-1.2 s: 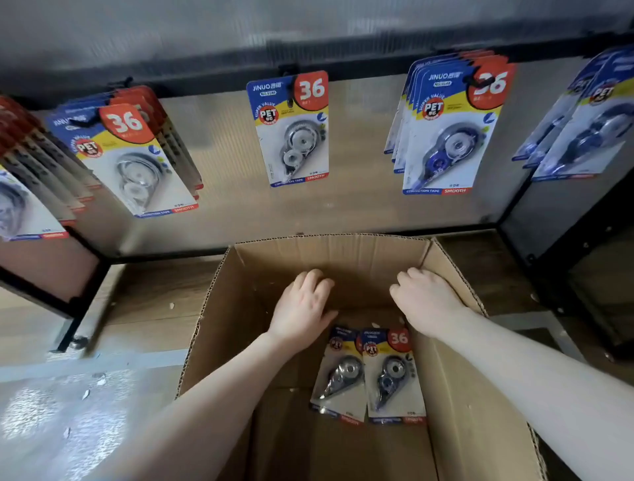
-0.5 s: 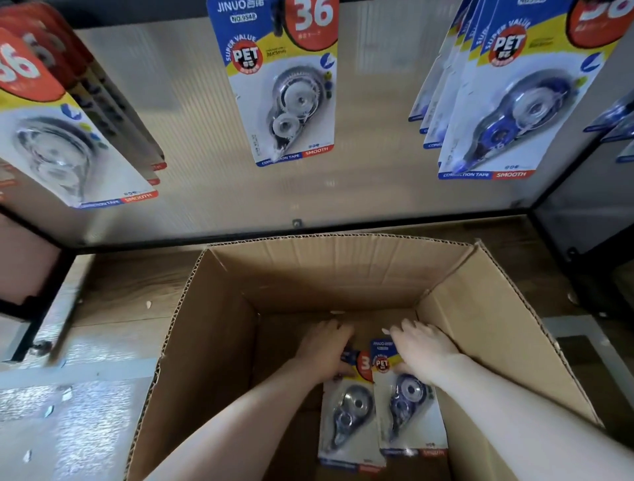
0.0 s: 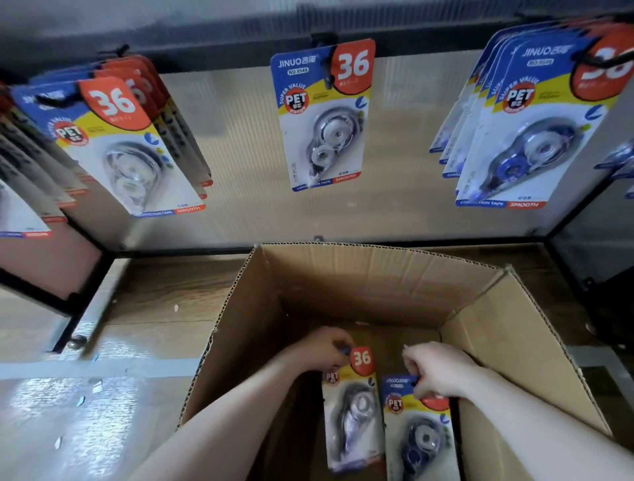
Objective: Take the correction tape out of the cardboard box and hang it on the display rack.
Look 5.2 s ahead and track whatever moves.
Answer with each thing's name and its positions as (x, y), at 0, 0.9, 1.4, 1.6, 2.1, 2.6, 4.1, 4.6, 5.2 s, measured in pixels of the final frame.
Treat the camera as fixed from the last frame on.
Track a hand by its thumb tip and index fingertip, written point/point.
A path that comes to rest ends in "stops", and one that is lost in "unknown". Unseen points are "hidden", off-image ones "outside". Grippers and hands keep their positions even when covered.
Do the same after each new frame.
blue correction tape pack: (353, 409) (385, 324) (439, 306) (487, 297) outside (577, 189) outside outside outside
blue correction tape pack: (421, 434) (451, 330) (559, 286) (585, 275) outside outside (569, 134) (582, 130) (582, 130)
left hand: (352, 359)/(356, 347) (367, 234)/(361, 248) (402, 195)/(397, 206) (424, 180)/(421, 191) (488, 116)/(490, 130) (462, 120)/(466, 132) (530, 141)/(526, 158) outside outside
right hand: (412, 395)/(413, 375) (447, 274)/(447, 278) (544, 219)/(553, 232) (582, 207)/(591, 219) outside outside (616, 32)/(587, 20) outside outside

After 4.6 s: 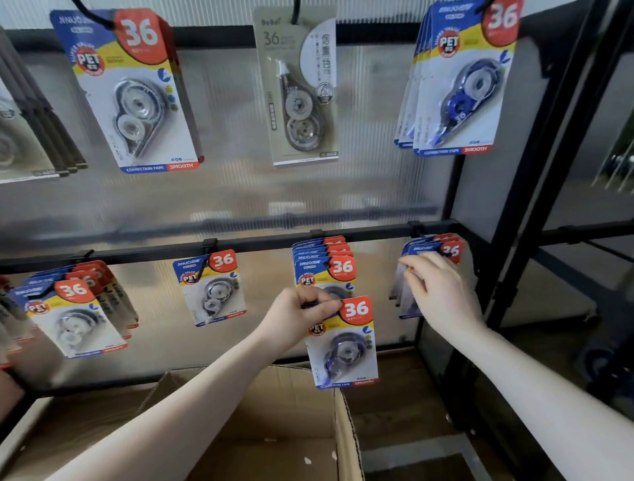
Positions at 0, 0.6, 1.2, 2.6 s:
blue correction tape pack: (342, 344) (431, 305) (449, 285) (443, 284)
left hand: (339, 302)/(339, 311) (435, 264)/(433, 271) (453, 246)/(453, 249) (436, 247)/(439, 249)
right hand: (410, 271)/(403, 260) (518, 300)/(516, 281) (516, 303)/(516, 279) (515, 321)/(514, 298)

